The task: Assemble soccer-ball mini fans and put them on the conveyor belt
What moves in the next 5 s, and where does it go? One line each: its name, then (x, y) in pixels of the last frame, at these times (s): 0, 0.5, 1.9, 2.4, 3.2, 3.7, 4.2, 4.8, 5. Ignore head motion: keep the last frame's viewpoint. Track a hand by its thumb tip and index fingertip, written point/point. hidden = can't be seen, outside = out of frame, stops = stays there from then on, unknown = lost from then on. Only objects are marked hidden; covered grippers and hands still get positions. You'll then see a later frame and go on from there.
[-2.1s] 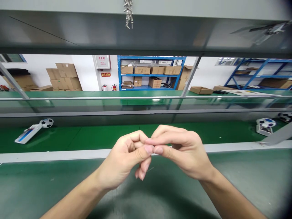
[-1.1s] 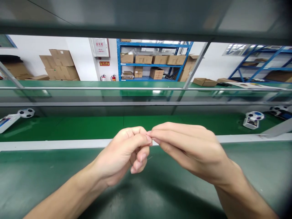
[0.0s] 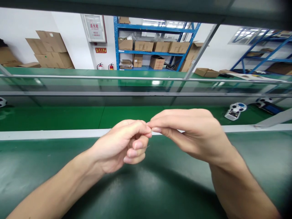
soccer-ball mini fan with white body: (235, 111) (235, 111) (235, 111) (235, 111) (187, 112) (161, 115) (153, 141) (152, 150) (150, 154)
left hand: (153, 131)/(146, 137) (151, 133)/(145, 138) (150, 133)/(145, 137) (148, 129)/(139, 133) (122, 111)/(127, 118) (147, 122)/(144, 127) (153, 137)/(154, 135) (155, 147)/(151, 145) (152, 146)/(149, 147)
right hand: (158, 127)/(149, 136) (157, 130)/(149, 139) (156, 129)/(149, 139) (153, 124)/(144, 132) (189, 105)/(196, 109) (161, 118)/(163, 111) (156, 116)/(150, 114) (145, 120)/(147, 132) (142, 124)/(145, 135)

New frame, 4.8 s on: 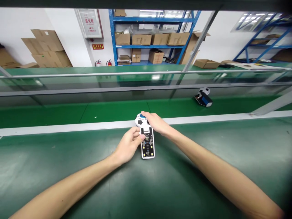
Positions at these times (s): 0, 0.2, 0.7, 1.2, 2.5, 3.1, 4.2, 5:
soccer-ball mini fan with white body: (146, 136) (144, 140) (142, 141) (142, 143) (143, 145) (144, 144) (143, 143) (141, 143)
left hand: (149, 134)/(146, 134) (147, 133)/(144, 136) (144, 135)/(144, 138) (143, 136)/(142, 138) (142, 137)/(141, 139) (139, 139)/(143, 128) (139, 140)/(142, 135) (141, 142)/(139, 138)
right hand: (141, 112)/(143, 123) (138, 115)/(141, 126) (142, 133)/(136, 132) (143, 134)/(138, 135) (138, 134)/(144, 135) (147, 144)/(144, 144) (147, 149)/(144, 151) (148, 140)/(143, 143)

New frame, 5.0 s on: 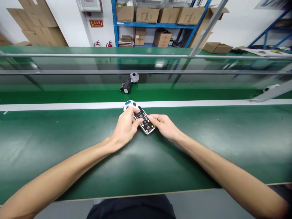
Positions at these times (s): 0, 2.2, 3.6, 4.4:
soccer-ball mini fan with white body: (141, 118) (130, 112) (140, 110) (135, 87)
left hand: (140, 119)/(138, 115) (137, 107)/(138, 109) (134, 106)/(132, 107) (128, 82)/(127, 86)
right hand: (147, 117)/(142, 121) (138, 115)/(142, 104) (139, 108)/(134, 108) (136, 86)/(139, 81)

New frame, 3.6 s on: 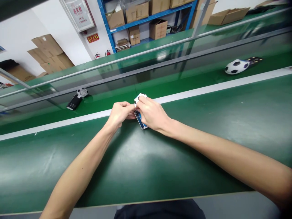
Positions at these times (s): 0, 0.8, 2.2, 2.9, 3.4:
soccer-ball mini fan with white body: (141, 112) (134, 90) (35, 114) stops
soccer-ball mini fan with black body: (242, 66) (242, 66) (147, 114) (147, 118) (152, 122)
left hand: (136, 108)/(134, 109) (127, 86)/(126, 89) (150, 107)/(149, 107) (150, 118)/(146, 113) (154, 121)/(144, 115)
right hand: (142, 109)/(138, 110) (136, 87)/(138, 81) (143, 89)/(147, 99) (138, 103)/(137, 95) (143, 100)/(139, 97)

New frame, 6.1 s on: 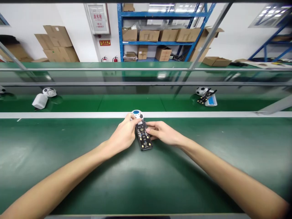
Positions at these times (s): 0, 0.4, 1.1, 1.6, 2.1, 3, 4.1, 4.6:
left hand: (136, 124)/(144, 121) (140, 126)/(143, 119) (137, 124)/(143, 120) (139, 126)/(140, 124) (143, 134)/(141, 131) (141, 131)/(138, 126) (140, 126)/(137, 120) (139, 125)/(136, 128)
right hand: (144, 130)/(138, 128) (143, 130)/(138, 127) (143, 128)/(137, 127) (143, 129)/(137, 126) (143, 133)/(137, 127) (144, 131)/(138, 121) (143, 132)/(143, 113) (141, 128)/(140, 126)

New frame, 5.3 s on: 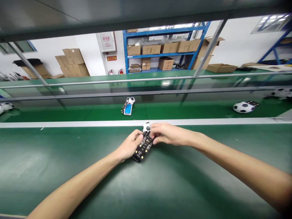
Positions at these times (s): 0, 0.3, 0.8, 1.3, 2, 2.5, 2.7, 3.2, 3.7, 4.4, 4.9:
soccer-ball mini fan with black body: (144, 143) (145, 143) (146, 140) (151, 141) (152, 139) (151, 137) (150, 137) (144, 108) (138, 108) stops
soccer-ball mini fan with black body: (245, 107) (245, 107) (245, 107) (245, 107) (245, 107) (245, 107) (245, 107) (245, 107) (199, 98) (169, 135) (155, 138)
left hand: (145, 134)/(146, 137) (145, 134)/(146, 129) (139, 134)/(143, 132) (141, 135)/(141, 135) (144, 134)/(143, 132) (143, 133)/(142, 131) (144, 131)/(142, 131) (136, 103)/(135, 100) (134, 113)/(136, 117) (164, 143)/(159, 138) (155, 136)/(154, 139)
right hand: (153, 142)/(154, 142) (148, 133)/(149, 136) (145, 136)/(143, 133) (146, 136)/(144, 137) (147, 134)/(145, 136) (150, 134)/(144, 135) (149, 134)/(147, 128) (143, 107)/(143, 108) (172, 111)/(169, 105) (147, 119)/(157, 124) (154, 136)/(149, 134)

